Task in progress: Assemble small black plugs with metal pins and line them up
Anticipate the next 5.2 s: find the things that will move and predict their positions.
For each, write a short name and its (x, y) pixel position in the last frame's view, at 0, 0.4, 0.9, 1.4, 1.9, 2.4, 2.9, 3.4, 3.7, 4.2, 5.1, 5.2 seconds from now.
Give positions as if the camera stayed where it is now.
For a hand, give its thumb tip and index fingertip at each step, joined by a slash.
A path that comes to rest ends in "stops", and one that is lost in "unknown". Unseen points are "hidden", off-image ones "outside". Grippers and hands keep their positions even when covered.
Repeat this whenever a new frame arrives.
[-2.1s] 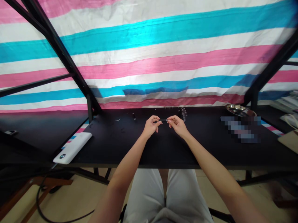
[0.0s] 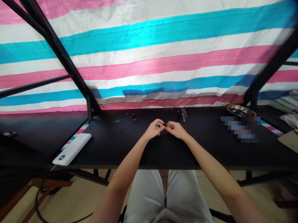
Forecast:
small black plug with metal pin: (166, 125) (180, 119) (180, 119) (180, 119) (180, 119) hidden hidden hidden hidden hidden hidden hidden
small black plug with metal pin: (134, 116) (134, 116) (134, 116) (134, 116) (134, 116) (134, 116) (136, 117) (147, 115) (162, 121) (163, 121) (164, 124) (165, 125)
small clear plug cap: (135, 120) (135, 120) (135, 120) (135, 120) (135, 120) (140, 119) (145, 118) (150, 116) (166, 122) (167, 121) (165, 124) hidden
left hand: (165, 127)/(163, 124) (164, 126)/(162, 125) (164, 126)/(162, 125) (164, 127)/(163, 126) (161, 124)/(160, 124) (133, 117)/(127, 116) (140, 119)/(135, 113) (145, 113)/(145, 113) (162, 124)/(163, 121) (162, 123)/(162, 121) (165, 126)/(165, 124) (166, 128)/(166, 125)
right hand: (165, 128)/(168, 129) (180, 121)/(181, 123) (180, 122)/(180, 122) (184, 123)/(185, 124) (183, 123)/(185, 124) (182, 124)/(187, 129) (176, 124)/(182, 130) (168, 125)/(169, 128) (167, 124)/(166, 121) (170, 122)/(168, 121) (165, 129)/(165, 129) (165, 130)/(166, 131)

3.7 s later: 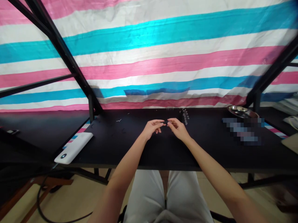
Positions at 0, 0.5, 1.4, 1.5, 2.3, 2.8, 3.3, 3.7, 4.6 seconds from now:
small black plug with metal pin: (163, 121) (165, 121) (165, 124) (166, 125) (182, 122) stops
small clear plug cap: (168, 122) (169, 122) (167, 124) hidden hidden hidden (187, 124) stops
left hand: (164, 124)/(164, 121) (164, 123)/(164, 121) (166, 127)/(166, 124) (168, 128)/(167, 126) (165, 130)/(167, 129) stops
right hand: (169, 124)/(168, 121) (171, 122)/(170, 121) (166, 129)/(167, 129) (166, 130)/(167, 131) (181, 124)/(183, 126) (181, 124)/(182, 126) (186, 126)/(186, 126) (186, 126)/(187, 127) (186, 129)/(190, 127)

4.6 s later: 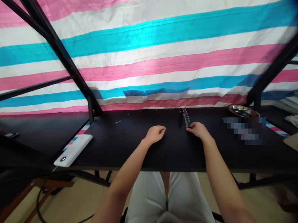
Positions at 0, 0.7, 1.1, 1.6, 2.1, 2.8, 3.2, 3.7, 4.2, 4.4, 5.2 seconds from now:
small black plug with metal pin: (182, 122) (182, 122) (182, 122) (181, 122) (175, 120) (176, 119) (175, 119) (176, 120) (177, 121) (174, 120) (173, 119)
small clear plug cap: (188, 126) (188, 127) (188, 126) (188, 126) (186, 125) (181, 123) (180, 123) (181, 124) (179, 125) (177, 124) (176, 122)
left hand: (164, 131)/(167, 130) (175, 128)/(178, 121) (179, 125)/(184, 119) (180, 125)/(181, 122) (173, 120)/(173, 119) (173, 120)/(173, 118) (172, 120)/(172, 119) (174, 120)/(173, 119) (175, 120)/(175, 119) (172, 118)/(171, 117) (171, 117)/(171, 118)
right hand: (187, 130)/(190, 128) (187, 129)/(190, 128) (186, 129)/(190, 128) (186, 128)/(189, 127) (185, 127)/(188, 127) (179, 128)/(180, 129) (179, 128)/(180, 129) (179, 129)/(181, 129) (179, 128)/(180, 128) (177, 126)/(178, 126) (176, 125)/(177, 124)

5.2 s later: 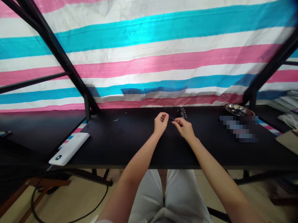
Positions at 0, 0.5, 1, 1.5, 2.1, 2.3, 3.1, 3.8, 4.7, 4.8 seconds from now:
small black plug with metal pin: hidden hidden hidden hidden hidden hidden hidden (179, 119) (152, 117) (153, 117)
small black plug with metal pin: (170, 118) (171, 119) (169, 118) (147, 113) (134, 115) stops
small clear plug cap: (185, 121) (185, 121) (185, 121) (185, 121) (185, 121) (185, 121) (185, 121) (184, 122) (177, 122) (174, 123)
small clear plug cap: (174, 121) (174, 121) (173, 119) hidden hidden hidden (134, 116) stops
left hand: (169, 115)/(168, 116) (173, 118)/(172, 120) (174, 120)/(173, 120) (151, 117)/(150, 117) (136, 117)/(134, 117) (136, 117)/(134, 117) (156, 121)/(157, 118) (178, 122)/(178, 119) (151, 117)/(148, 115) (152, 117)/(150, 115)
right hand: (174, 123)/(174, 122) (174, 122)/(175, 122) (174, 123)/(172, 121) (175, 123)/(172, 121) (174, 124)/(172, 121) (175, 123)/(172, 121) (185, 125)/(188, 124) (183, 123)/(185, 123) (176, 126)/(177, 125) (174, 126)/(174, 126)

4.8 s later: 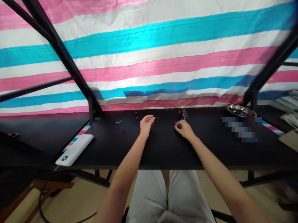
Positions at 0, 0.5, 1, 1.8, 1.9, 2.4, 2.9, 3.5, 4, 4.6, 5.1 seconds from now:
small black plug with metal pin: (156, 118) (166, 123) (168, 125) (164, 121) (164, 121) (165, 120) (166, 121) (167, 122) (165, 121) (163, 122) (139, 116)
small clear plug cap: (176, 124) (172, 125) (172, 127) (170, 122) (170, 122) (170, 120) (171, 122) (171, 123) (169, 124) hidden hidden
left hand: (155, 118)/(153, 116) (164, 123)/(162, 121) (166, 125)/(164, 123) (162, 120)/(160, 120) (161, 120)/(160, 120) (162, 120)/(161, 120) (163, 121)/(162, 121) (165, 122)/(163, 122) (168, 125)/(165, 119) (166, 124)/(164, 125) (141, 119)/(140, 120)
right hand: (176, 127)/(176, 127) (173, 127)/(174, 128) (174, 128)/(175, 129) (174, 124)/(172, 123) (174, 124)/(171, 121) (174, 124)/(172, 121) (174, 125)/(171, 122) (174, 125)/(172, 122) (172, 127)/(170, 124) (169, 129)/(167, 125) (170, 129)/(167, 126)

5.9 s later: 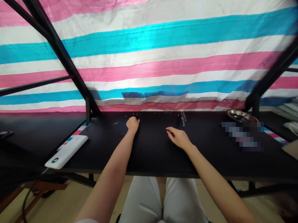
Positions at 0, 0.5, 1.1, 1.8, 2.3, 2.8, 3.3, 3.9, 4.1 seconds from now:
small black plug with metal pin: hidden (179, 121) (179, 121) (174, 120) (176, 121) (176, 121) (173, 121) (172, 122) (172, 123)
small clear plug cap: (184, 125) (184, 125) (184, 125) (182, 124) (180, 124) (179, 126) (177, 124) stops
left hand: (139, 120)/(137, 121) (145, 123)/(143, 125) (176, 126)/(179, 119) (173, 121)/(173, 120) (174, 120)/(174, 119) (175, 120)/(176, 120) (171, 119)/(172, 121) (175, 123)/(174, 125) (176, 124)/(175, 127)
right hand: (169, 132)/(166, 130) (180, 129)/(181, 131) (183, 128)/(186, 128) (182, 125)/(183, 127) (180, 128)/(181, 129) (179, 126)/(180, 127) (177, 126)/(178, 127) stops

